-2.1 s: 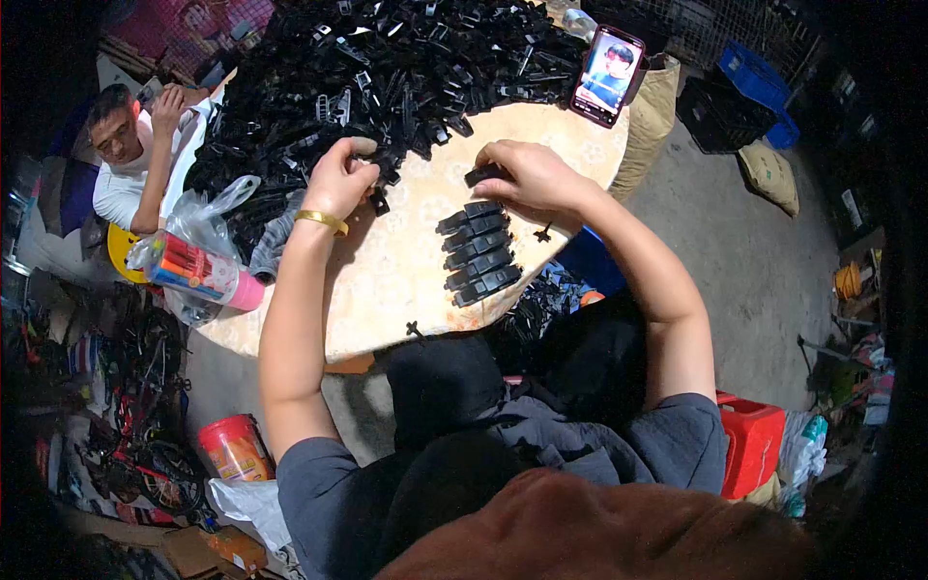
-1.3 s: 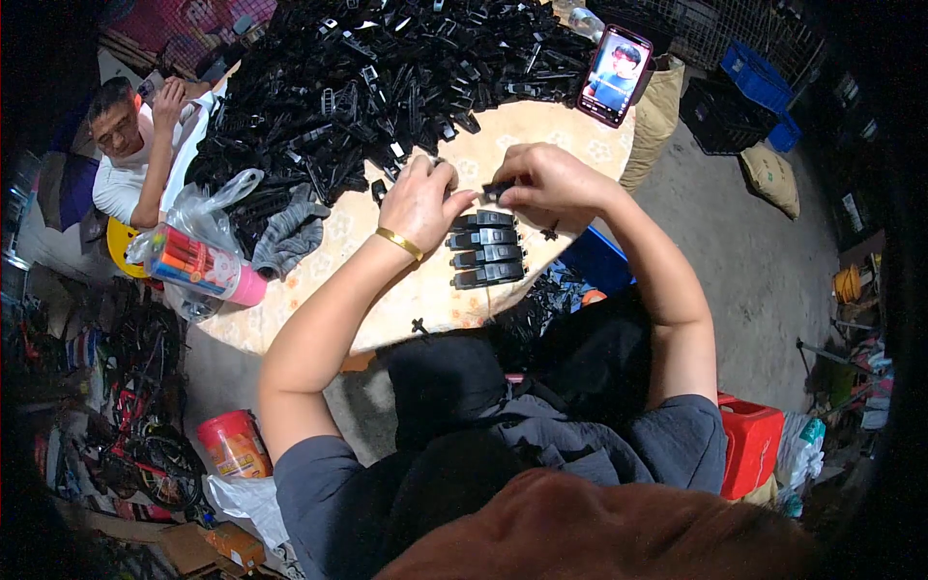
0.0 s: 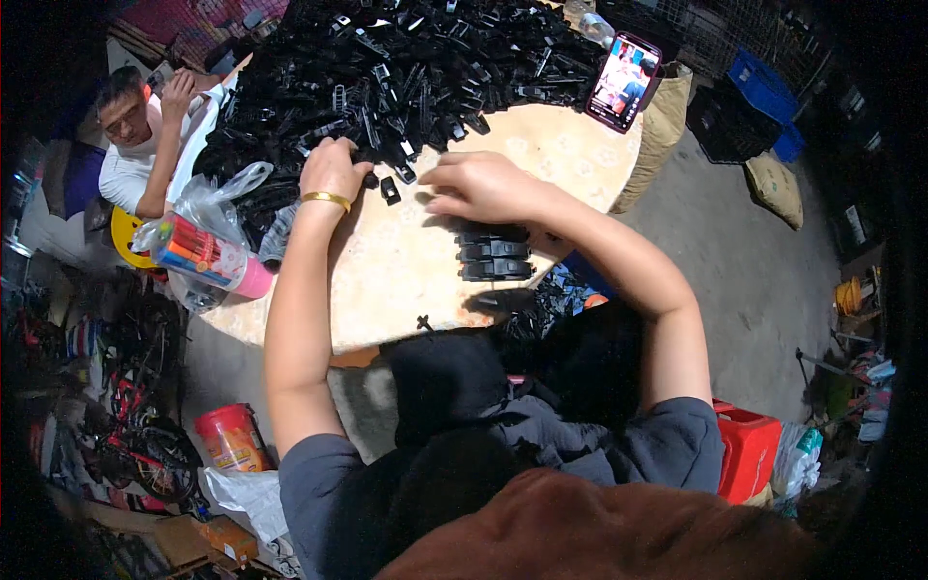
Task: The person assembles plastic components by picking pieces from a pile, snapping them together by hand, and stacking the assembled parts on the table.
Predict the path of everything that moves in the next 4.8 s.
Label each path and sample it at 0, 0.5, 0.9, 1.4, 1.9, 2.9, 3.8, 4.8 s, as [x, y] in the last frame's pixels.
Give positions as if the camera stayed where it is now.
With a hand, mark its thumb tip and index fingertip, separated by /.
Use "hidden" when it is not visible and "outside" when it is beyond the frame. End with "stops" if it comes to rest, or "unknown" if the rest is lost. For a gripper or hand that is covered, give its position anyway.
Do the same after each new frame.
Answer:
long black plastic buckle: hidden [405, 165] [453, 171] [484, 212] [464, 198] [479, 225] stops
long black plastic buckle: hidden hidden hidden hidden hidden [449, 178] [457, 189] [480, 212]
small black plastic cap: hidden [440, 168] [493, 166] [491, 173] [491, 189] hidden hidden hidden
left hand: [367, 165]/[350, 150] [416, 173]/[391, 161] [453, 182]/[450, 164] [478, 226]/[478, 207] [454, 210]/[441, 195] [440, 186]/[431, 170] [443, 203]/[434, 187] [409, 166]/[407, 134]
right hand: [433, 210]/[427, 184] [435, 183]/[442, 157] [502, 175]/[499, 162] [495, 183]/[481, 159] [508, 198]/[497, 179] [478, 163]/[467, 147] [491, 193]/[479, 171] [480, 148]/[476, 135]

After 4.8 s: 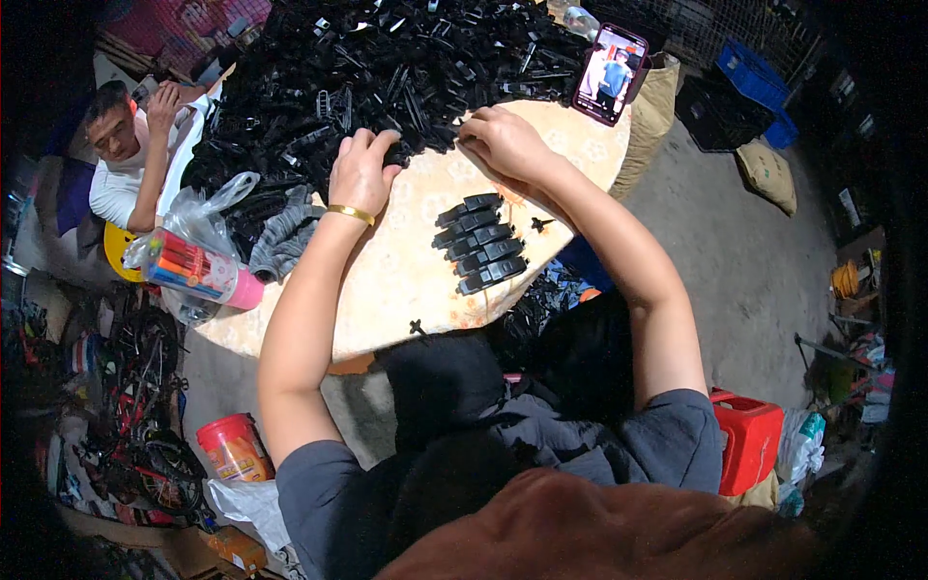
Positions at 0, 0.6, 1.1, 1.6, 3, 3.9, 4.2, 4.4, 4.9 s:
long black plastic buckle: hidden [391, 161] [448, 193] [452, 189] [485, 220] stops
long black plastic buckle: hidden hidden hidden hidden [438, 187] [459, 192] [463, 213] stops
small black plastic cap: [461, 132] [484, 154] [471, 174] [459, 184] hidden hidden hidden hidden hidden
small black plastic cap: hidden hidden hidden hidden [490, 156] [464, 189] hidden hidden hidden
small black plastic cap: hidden hidden hidden hidden [463, 146] [463, 146] [461, 144] [458, 150] [486, 158]
left hand: [397, 169]/[394, 136] [389, 168]/[380, 152] [452, 204]/[434, 179] [432, 198]/[420, 188] [428, 195]/[426, 167] [451, 203]/[440, 193] [435, 160]/[427, 141] [412, 158]/[405, 148] [398, 169]/[406, 153]
right hand: [468, 148]/[464, 134] [487, 165]/[483, 149] [477, 186]/[469, 167] [461, 195]/[452, 176] [494, 165]/[485, 148] [470, 194]/[465, 174] [457, 147]/[458, 132] [462, 157]/[459, 144] [486, 161]/[491, 153]

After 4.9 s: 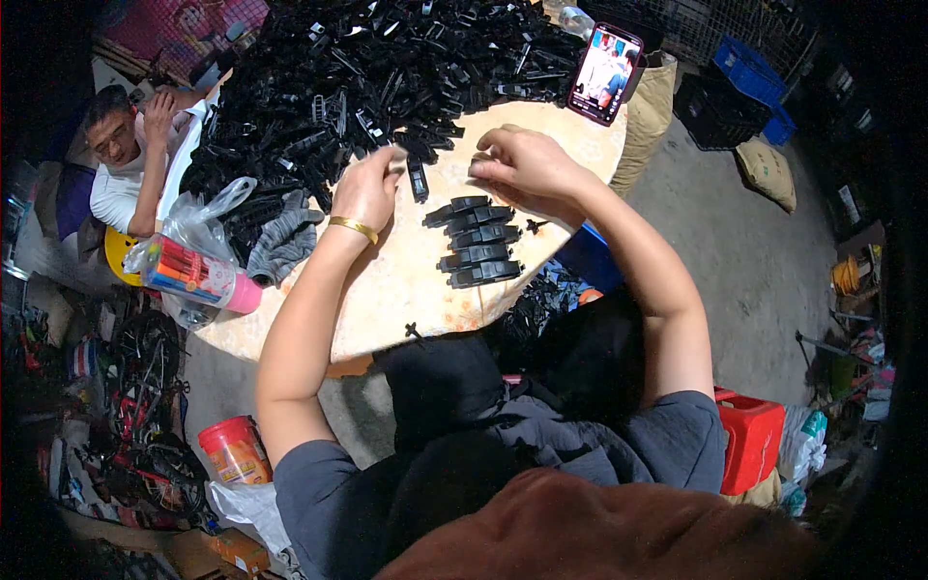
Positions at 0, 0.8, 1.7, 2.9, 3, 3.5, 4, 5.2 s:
long black plastic buckle: [396, 164] [441, 191] [449, 193] [471, 228] stops
long black plastic buckle: hidden hidden hidden [425, 172] [437, 176] [449, 184] [476, 201] [471, 211]
small black plastic cap: [481, 159] [460, 182] [453, 188] hidden hidden hidden hidden hidden
small black plastic cap: hidden hidden hidden [493, 165] [495, 163] [470, 176] hidden hidden
left hand: [393, 172]/[401, 155] [431, 202]/[423, 189] [442, 203]/[433, 190] [417, 172]/[427, 154] [437, 184]/[433, 166] [436, 197]/[427, 182] [456, 203]/[451, 194] [429, 182]/[421, 170]
right hand: [481, 162]/[487, 155] [465, 189]/[458, 171] [465, 196]/[457, 178] [499, 173]/[495, 157] [501, 171]/[498, 154] [481, 186]/[476, 168] [444, 142]/[442, 124] [452, 123]/[453, 114]

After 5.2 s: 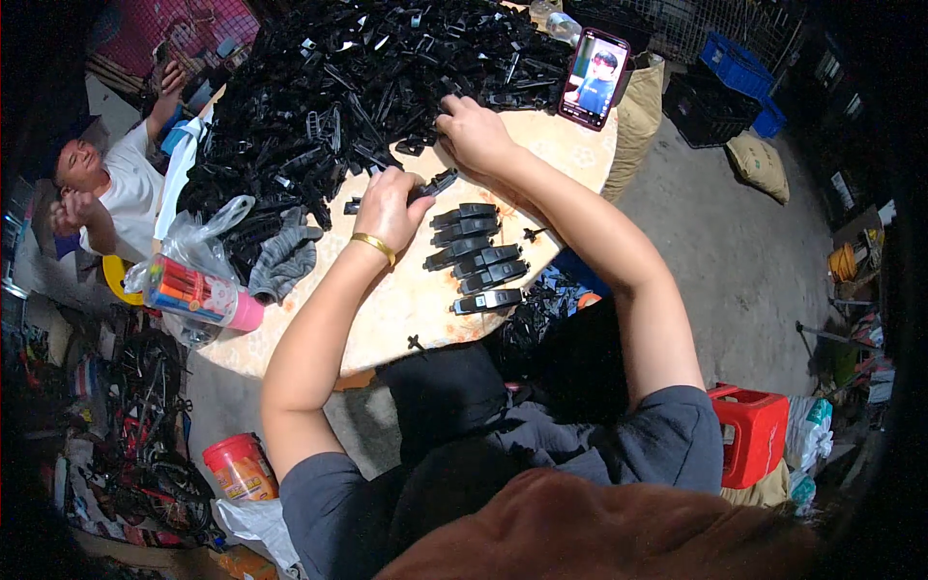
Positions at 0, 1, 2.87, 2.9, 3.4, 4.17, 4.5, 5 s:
long black plastic buckle: [434, 186] [444, 191] [460, 223] stops
long black plastic buckle: hidden hidden [446, 192] [449, 196] [445, 195] [502, 275] stops
small black plastic cap: hidden [482, 126] [482, 126] [482, 126] [482, 126] [485, 132] [487, 149] [457, 178]
left hand: [426, 195]/[417, 183] [435, 203]/[427, 188] [444, 205]/[430, 194] [445, 207]/[437, 197] [433, 207]/[424, 198] [399, 169]/[392, 150] [426, 203]/[438, 199] [427, 208]/[417, 185]
right hand: [446, 135]/[446, 126] [470, 189]/[459, 171] [478, 183]/[473, 164] [477, 182]/[472, 163] [471, 196]/[463, 178] [488, 136]/[482, 127] [493, 155]/[487, 143] [468, 187]/[455, 168]

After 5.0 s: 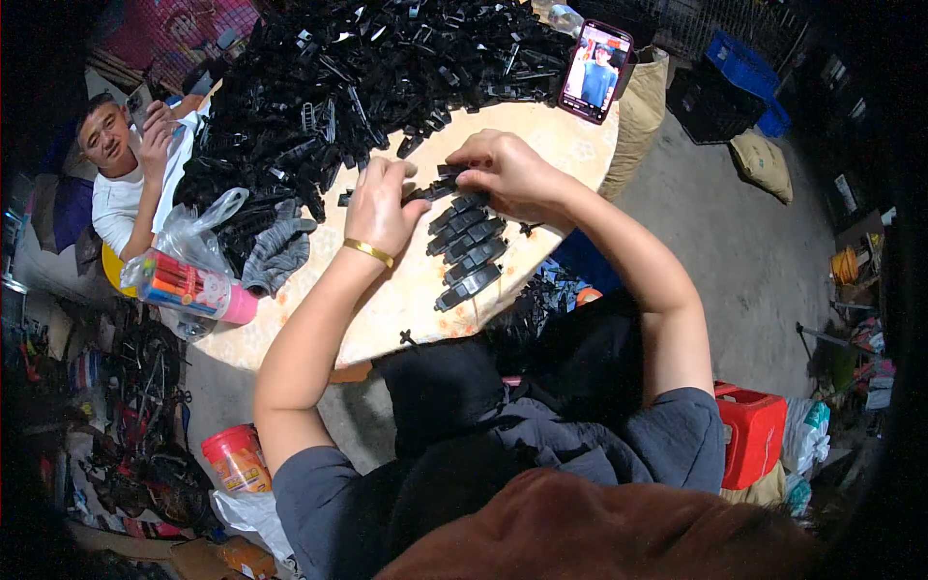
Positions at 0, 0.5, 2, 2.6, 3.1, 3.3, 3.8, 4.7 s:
long black plastic buckle: [434, 190] [435, 189] [476, 257] stops
long black plastic buckle: hidden hidden hidden [443, 184] [443, 184] [453, 195] [450, 225] [449, 207]
small black plastic cap: hidden hidden hidden hidden hidden hidden [481, 158] [476, 191]
left hand: [422, 201]/[412, 178] [429, 202]/[415, 190] [348, 117]/[315, 109] [373, 117]/[340, 111] [413, 162]/[378, 117] [441, 197]/[460, 175] [441, 220]/[462, 212] [434, 221]/[425, 205]
right hand: [463, 180]/[450, 161] [454, 192]/[441, 176] [417, 62]/[434, 37] [429, 102]/[441, 97] [471, 128]/[470, 108] [489, 149]/[488, 134] [493, 158]/[489, 151] [490, 202]/[481, 183]

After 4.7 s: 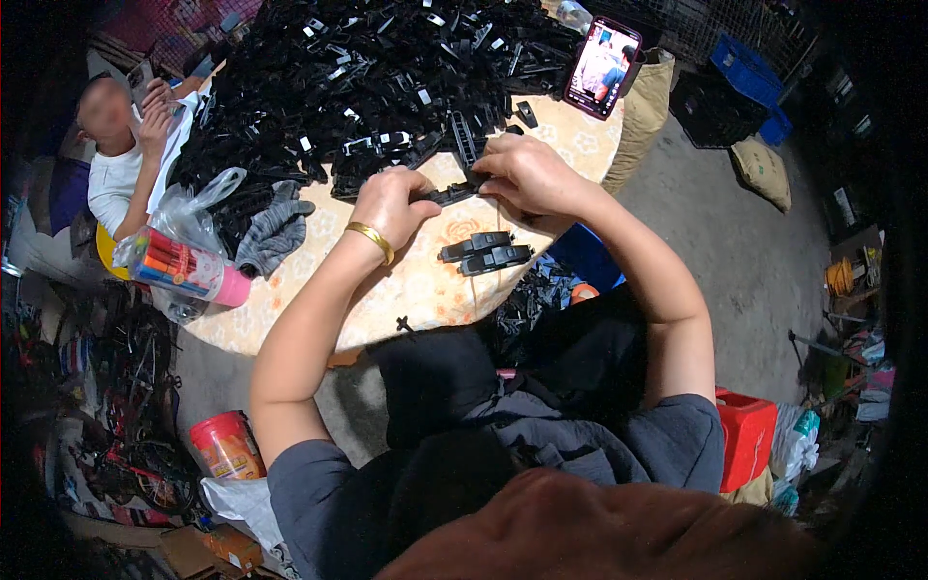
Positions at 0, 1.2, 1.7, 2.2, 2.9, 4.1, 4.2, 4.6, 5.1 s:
long black plastic buckle: [448, 194] [453, 199] [471, 225] stops
long black plastic buckle: [422, 149] [422, 149] [425, 154] [442, 190] [454, 194] hidden hidden [456, 190] [446, 194]
long black plastic buckle: [463, 139] [463, 139] [463, 139] [463, 139] [463, 139] [449, 161] [447, 163] [456, 156] [456, 156]
small black plastic cap: [477, 178] [461, 196] hidden hidden hidden hidden hidden hidden hidden
small black plastic cap: hidden [515, 135] [508, 138] [488, 155] [477, 184] hidden hidden hidden hidden
left hand: [432, 208]/[424, 191] [443, 213]/[436, 196] [421, 175]/[419, 137] [421, 183]/[450, 155] [439, 209]/[428, 195] [444, 179]/[448, 145] [444, 182]/[445, 156] [439, 191]/[434, 181] [440, 205]/[432, 187]
right hand: [491, 191]/[482, 171] [476, 205]/[468, 187] [508, 152]/[509, 132] [498, 165]/[488, 146] [488, 196]/[476, 174] [452, 170]/[442, 154] [450, 173]/[443, 158] [503, 140]/[510, 127] [473, 201]/[463, 177]

